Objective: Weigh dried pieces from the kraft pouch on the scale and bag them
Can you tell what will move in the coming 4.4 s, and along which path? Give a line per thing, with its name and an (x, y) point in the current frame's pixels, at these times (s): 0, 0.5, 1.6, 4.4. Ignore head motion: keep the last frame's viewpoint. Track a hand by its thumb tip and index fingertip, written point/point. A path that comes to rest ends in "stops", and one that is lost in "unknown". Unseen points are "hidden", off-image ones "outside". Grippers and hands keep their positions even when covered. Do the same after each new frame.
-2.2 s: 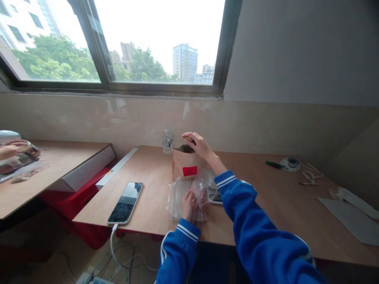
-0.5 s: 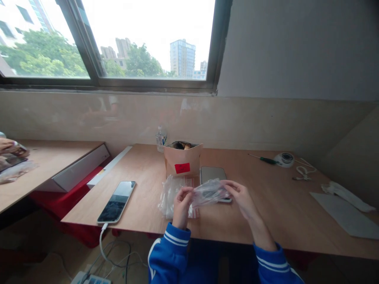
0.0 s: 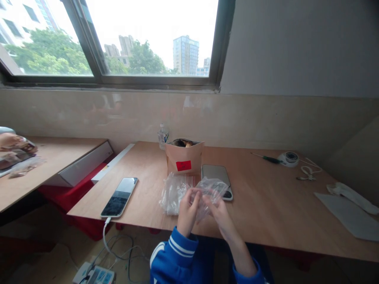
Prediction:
clear plastic bag: (208, 194) (186, 195) (180, 194) (180, 194)
left hand: (200, 193)/(200, 192) (171, 187)/(173, 188) (166, 187)/(166, 179) unknown
right hand: (207, 195)/(208, 186) (202, 192)/(202, 187) (240, 205)/(235, 206) (240, 206)/(234, 205)

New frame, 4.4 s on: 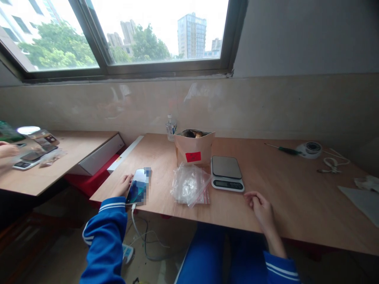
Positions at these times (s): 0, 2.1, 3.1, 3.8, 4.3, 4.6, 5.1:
right hand: (252, 197)/(246, 197) (255, 194)/(250, 192) (204, 135)/(197, 140) (190, 145)/(191, 139) (194, 150)/(192, 143) (193, 147)/(191, 143) (199, 126)/(192, 126)

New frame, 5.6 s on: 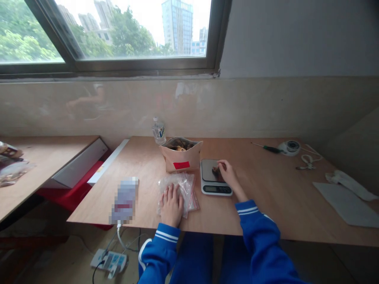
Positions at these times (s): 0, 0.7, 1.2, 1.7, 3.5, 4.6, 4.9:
kraft pouch with red label: (181, 157) (181, 157) (188, 159) (187, 160) (187, 170) (192, 158) (192, 158)
left hand: (179, 196)/(178, 186) (170, 169)/(174, 164) (185, 147)/(184, 149) (181, 153)/(183, 152) (198, 172)/(196, 169) (221, 176)/(217, 166) (194, 152)/(192, 146)
right hand: (220, 162)/(217, 163) (251, 182)/(247, 182) stops

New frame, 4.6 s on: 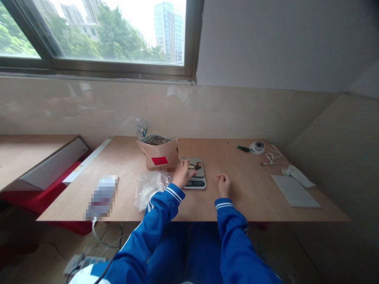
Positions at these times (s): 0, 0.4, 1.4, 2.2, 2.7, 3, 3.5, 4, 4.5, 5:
kraft pouch with red label: (160, 154) (160, 154) (161, 166) (163, 152) stops
pale oval dried slice: (191, 171) (190, 170) (190, 170) (190, 170) (190, 170) (190, 170) (215, 177) (217, 178) (193, 164) (189, 163)
left hand: (195, 171)/(192, 163) (166, 149)/(166, 144) (167, 171)/(166, 169) (162, 146)/(161, 151) (165, 148)/(162, 148) (165, 149)/(162, 148) (163, 149)/(161, 147) (165, 148)/(161, 147) (164, 149)/(160, 148) (165, 150)/(161, 151)
right hand: (222, 177)/(218, 178) (222, 177)/(218, 178) (222, 177)/(218, 178) (193, 168)/(191, 164) (202, 184)/(198, 181) (200, 184)/(197, 184) (217, 178)/(218, 170) (216, 178)/(218, 174) (192, 167)/(194, 162) (215, 177)/(216, 168)

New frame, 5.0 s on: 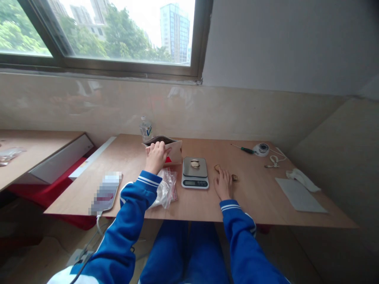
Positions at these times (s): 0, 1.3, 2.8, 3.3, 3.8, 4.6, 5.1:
kraft pouch with red label: (169, 152) (168, 151) (166, 150) (167, 150) (166, 149) (164, 145) (164, 145)
dark curved dried piece: (235, 177) (223, 176) (192, 170) stops
brown dried slice: hidden hidden hidden hidden hidden (193, 187) (207, 172)
left hand: (170, 149)/(165, 149) (169, 150)/(165, 151) (164, 136)/(164, 144) (167, 147)/(166, 148) (163, 142)/(167, 144) (191, 190)/(187, 184) (187, 194)/(187, 195)
right hand: (218, 178)/(219, 169) (222, 178)/(224, 174) (229, 185)/(224, 184) (228, 185)/(223, 184) (228, 185)/(223, 184) (199, 189)/(196, 183) (207, 174)/(211, 172)

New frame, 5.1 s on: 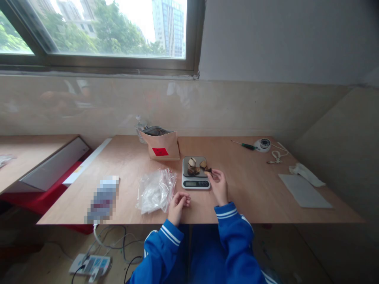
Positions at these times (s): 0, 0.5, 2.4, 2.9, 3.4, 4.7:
kraft pouch with red label: (161, 145) (161, 145) (166, 149) (164, 152) (161, 156) (156, 153)
left hand: (188, 196)/(188, 196) (188, 196)/(189, 199) (159, 141)/(162, 144) unknown

